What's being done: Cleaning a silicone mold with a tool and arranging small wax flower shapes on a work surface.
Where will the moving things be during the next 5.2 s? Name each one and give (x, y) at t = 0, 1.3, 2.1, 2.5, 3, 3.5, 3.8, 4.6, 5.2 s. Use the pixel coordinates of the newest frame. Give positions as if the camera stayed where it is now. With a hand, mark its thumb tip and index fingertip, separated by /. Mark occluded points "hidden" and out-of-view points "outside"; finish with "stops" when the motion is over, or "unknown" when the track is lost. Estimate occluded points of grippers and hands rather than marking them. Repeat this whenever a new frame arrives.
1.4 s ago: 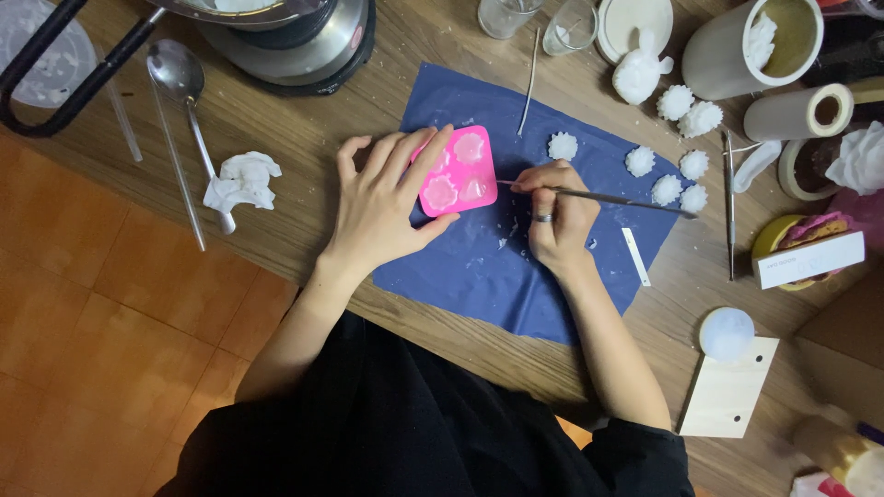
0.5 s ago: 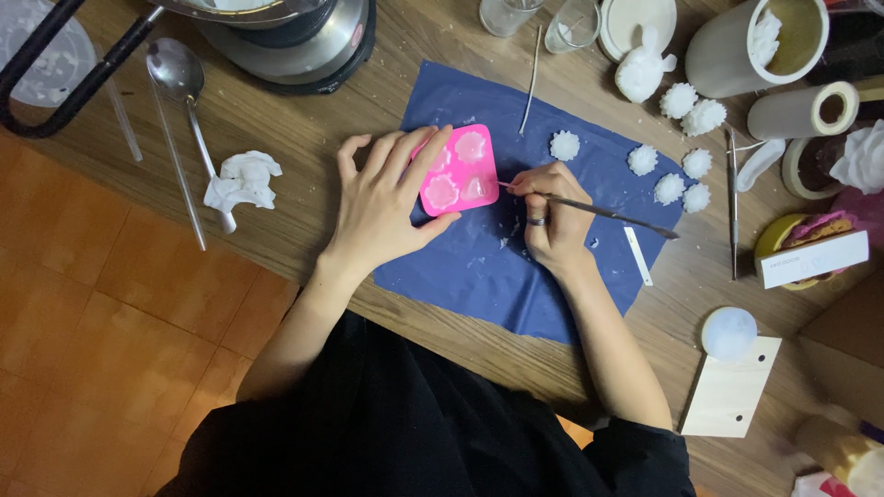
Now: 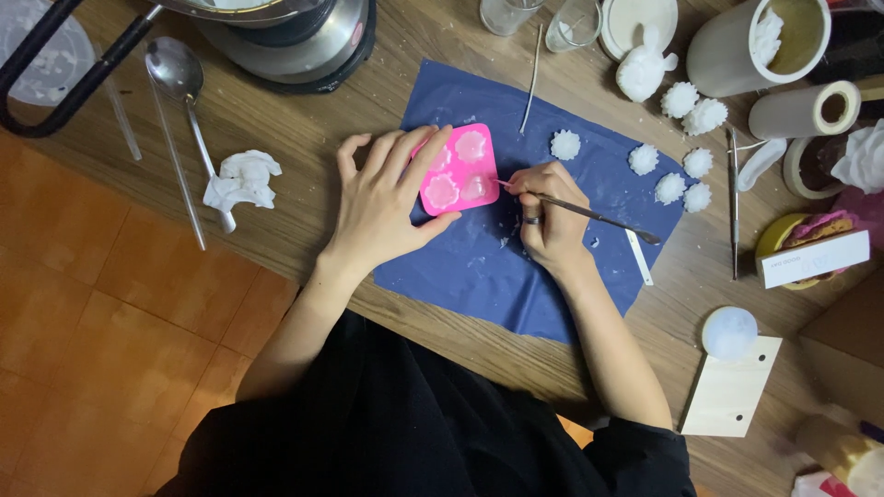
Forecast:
thin metal sculpting tool: (579, 210) (569, 234) (567, 232) (573, 218) (573, 223) (553, 228) (553, 230) (549, 231) (542, 235)
right hand: (525, 197)/(513, 192) (510, 217)/(503, 213) (512, 214)/(505, 210) (520, 199)/(511, 194) (518, 202)/(509, 193) (502, 205)/(499, 194) (501, 206)/(499, 194) (499, 207)/(494, 197) (491, 211)/(488, 204)

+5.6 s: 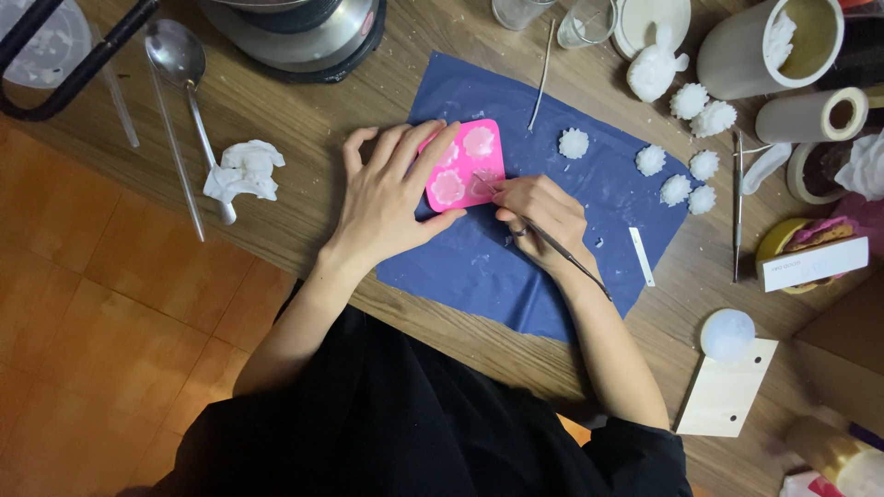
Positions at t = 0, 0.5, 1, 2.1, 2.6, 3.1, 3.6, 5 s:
thin metal sculpting tool: (544, 236) (549, 236) (550, 241) (595, 226) (646, 206) (668, 241) (713, 223) (744, 299)
left hand: (456, 203)/(457, 130) (456, 204)/(457, 129) (456, 204)/(457, 129) (458, 205)/(457, 128) (486, 218)/(504, 205) (506, 231)/(499, 244) (317, 13)/(333, 55) (555, 267)/(553, 286)
right hand: (498, 213)/(493, 205) (500, 213)/(493, 204) (498, 217)/(492, 207) (541, 198)/(530, 190) (617, 207)/(578, 212) (613, 233)/(574, 232) (679, 223)/(638, 216) (701, 287)/(639, 277)

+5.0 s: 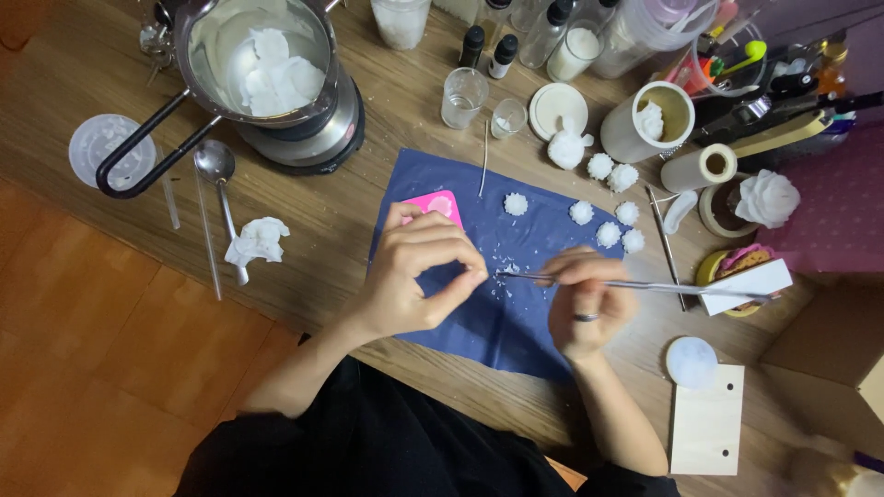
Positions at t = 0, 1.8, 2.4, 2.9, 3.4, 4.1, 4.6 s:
thin metal sculpting tool: (633, 284) (578, 333) (571, 326) (559, 326) (563, 319) (559, 327) (549, 329)
right hand: (598, 278)/(561, 282) (565, 306)/(561, 300) (573, 312)/(558, 300) (574, 313)/(548, 297) (482, 376)/(465, 305) (568, 348)/(581, 351) (557, 344)/(568, 347)

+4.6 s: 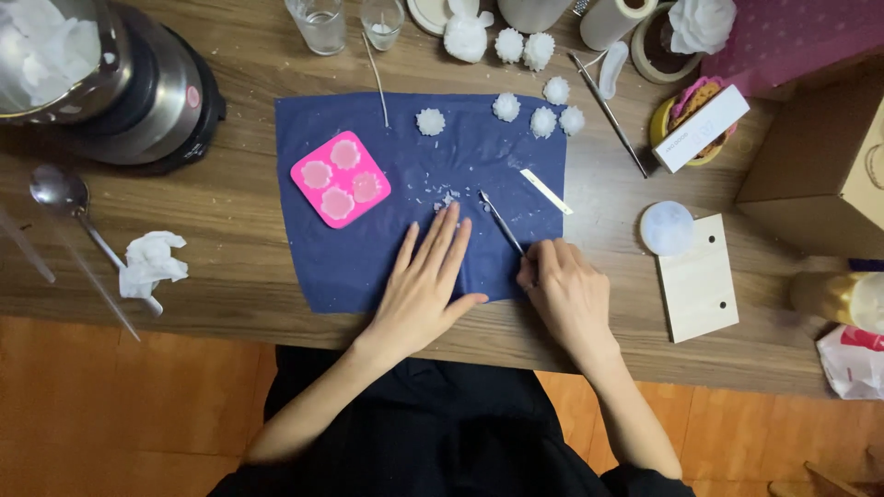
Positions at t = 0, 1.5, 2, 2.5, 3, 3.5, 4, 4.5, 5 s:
thin metal sculpting tool: (518, 248) (514, 157) (536, 187) (548, 227) (531, 248) (527, 248) (545, 237) stops
bunch of white wax crumbs: (443, 199) (443, 199) (470, 205) (454, 206) (462, 216) (458, 206) (458, 206) (458, 206) (462, 200)
left hand: (486, 295)/(466, 219) (412, 217)/(404, 167) (458, 251)/(457, 184) (450, 257)/(445, 192) (447, 241)/(465, 191) (453, 212)/(475, 161) (466, 300)/(472, 230) (464, 305)/(466, 216) (464, 297)/(460, 206)
right hand: (529, 262)/(541, 261) (523, 163)/(523, 159) (564, 193)/(541, 188) (572, 260)/(560, 240) (552, 286)/(540, 248) (538, 277)/(539, 266) (519, 259)/(531, 226) (459, 296)/(489, 204) (447, 303)/(475, 207)

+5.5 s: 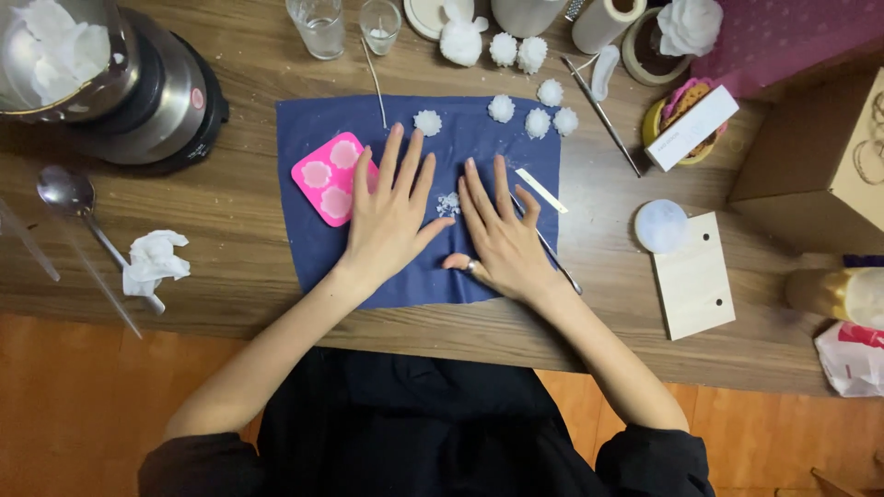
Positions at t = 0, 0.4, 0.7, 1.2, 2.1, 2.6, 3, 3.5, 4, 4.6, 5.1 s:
bunch of white wax crumbs: (447, 204) (447, 204) (447, 204) (447, 202) hidden hidden hidden (397, 234) (387, 253) (391, 258) (392, 259)
left hand: (453, 219)/(431, 159) (461, 267)/(438, 175) (464, 273)/(438, 174) (462, 271)/(435, 177) (420, 225)/(428, 203) (439, 209)/(435, 170) (415, 183)/(436, 173) (389, 184)/(412, 174) (380, 208)/(404, 202) (384, 214)/(409, 205) (386, 220)/(402, 211)
right hand: (439, 271)/(462, 181) (449, 229)/(472, 146) (444, 238)/(467, 160) (435, 219)/(446, 191) (445, 195)/(441, 197) (445, 195)/(441, 195) (454, 220)/(455, 200) (469, 200)/(463, 193) (448, 211)/(445, 190) (463, 203)/(458, 194) (447, 202)/(449, 206)

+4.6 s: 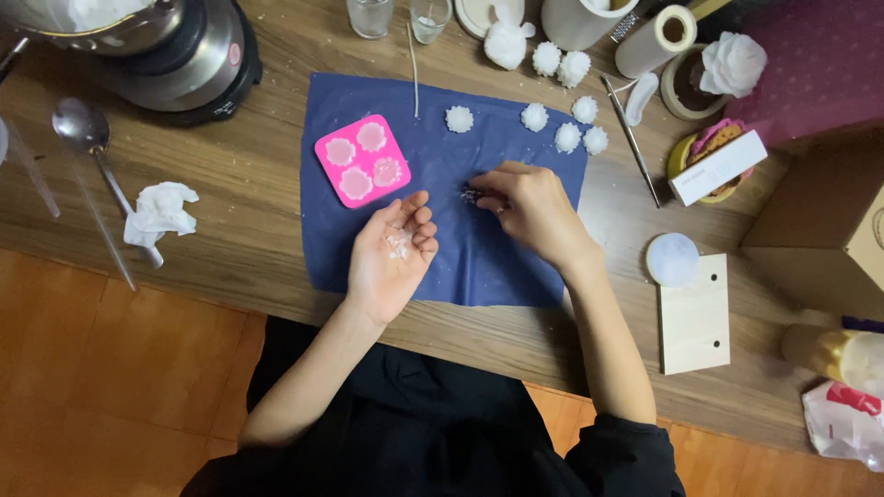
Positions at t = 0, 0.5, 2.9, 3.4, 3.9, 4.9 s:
right hand: (479, 200)/(476, 190) (462, 197)/(464, 201) (467, 201)/(477, 198) (480, 199)/(476, 197) (509, 186)/(489, 186) (520, 252)/(479, 196)

